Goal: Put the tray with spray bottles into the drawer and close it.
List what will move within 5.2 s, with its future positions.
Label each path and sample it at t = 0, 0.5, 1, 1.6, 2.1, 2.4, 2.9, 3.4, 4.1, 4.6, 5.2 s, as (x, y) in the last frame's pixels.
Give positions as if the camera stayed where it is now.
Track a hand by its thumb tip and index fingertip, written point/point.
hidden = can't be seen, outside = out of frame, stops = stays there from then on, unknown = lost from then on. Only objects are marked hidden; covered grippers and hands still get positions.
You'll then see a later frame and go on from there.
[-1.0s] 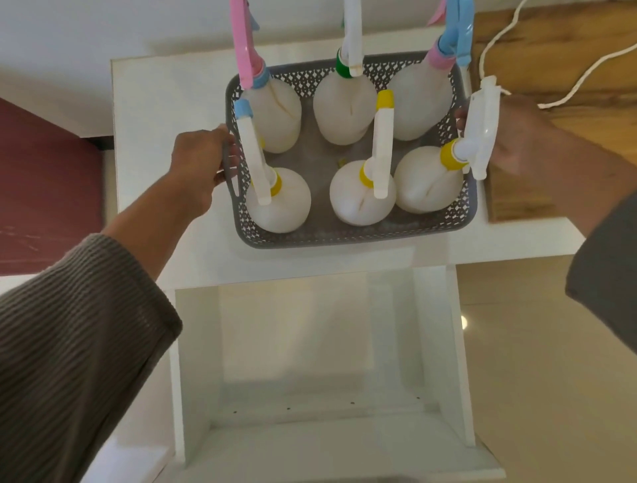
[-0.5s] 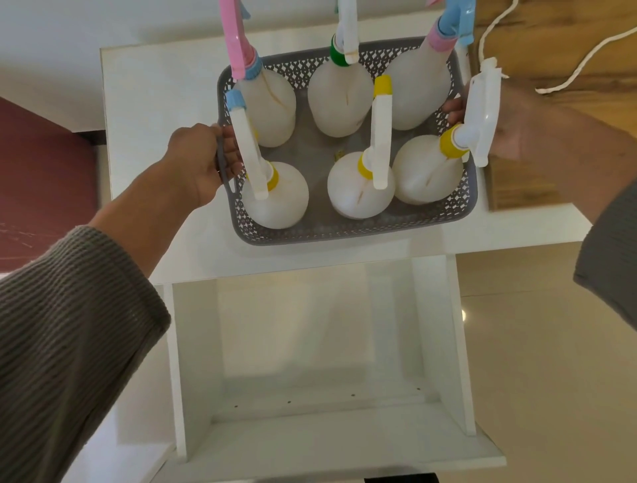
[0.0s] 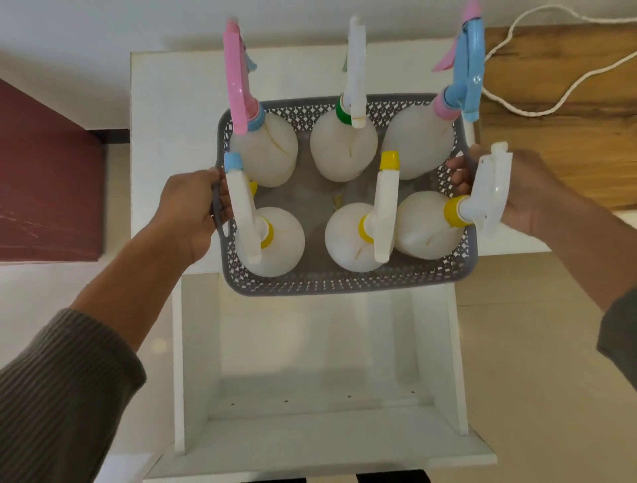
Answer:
grey tray with six spray bottles: (344, 196) (317, 323) (313, 364) (321, 334) (315, 332) (315, 331) (313, 331) (312, 338) stops
white drawer: (318, 368) (318, 368) (318, 368) (318, 368) (318, 368) (318, 368) (318, 368) (318, 368) (317, 352) (318, 338) (314, 303)
left hand: (224, 178)/(238, 174) (180, 312)/(205, 308) (199, 357)/(220, 351) (241, 328)/(257, 325) (241, 330)/(252, 327) (243, 325)/(252, 322) (240, 325)/(249, 321) (251, 407)/(248, 378) outside/(288, 474) outside/(287, 453) (311, 437)/(286, 386)
right hand: (466, 162)/(455, 163) (444, 273)/(424, 286) (414, 335)/(397, 341) (397, 319)/(385, 325) (388, 314)/(375, 321) (386, 314)/(373, 321) (386, 315)/(379, 322) (392, 399)/(401, 382) outside/(361, 459) outside/(358, 443) (329, 430)/(351, 376)

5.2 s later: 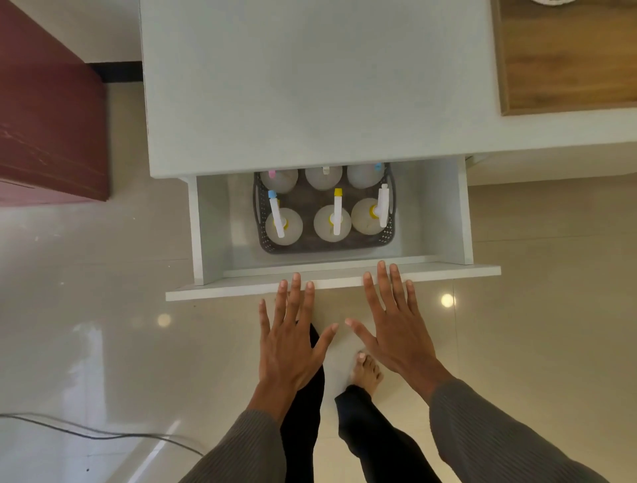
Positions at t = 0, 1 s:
white drawer: (329, 214) (328, 191)
left hand: (332, 324)/(306, 284) (327, 213)/(297, 173)
right hand: (349, 318)/(369, 273) (355, 202)/(372, 160)

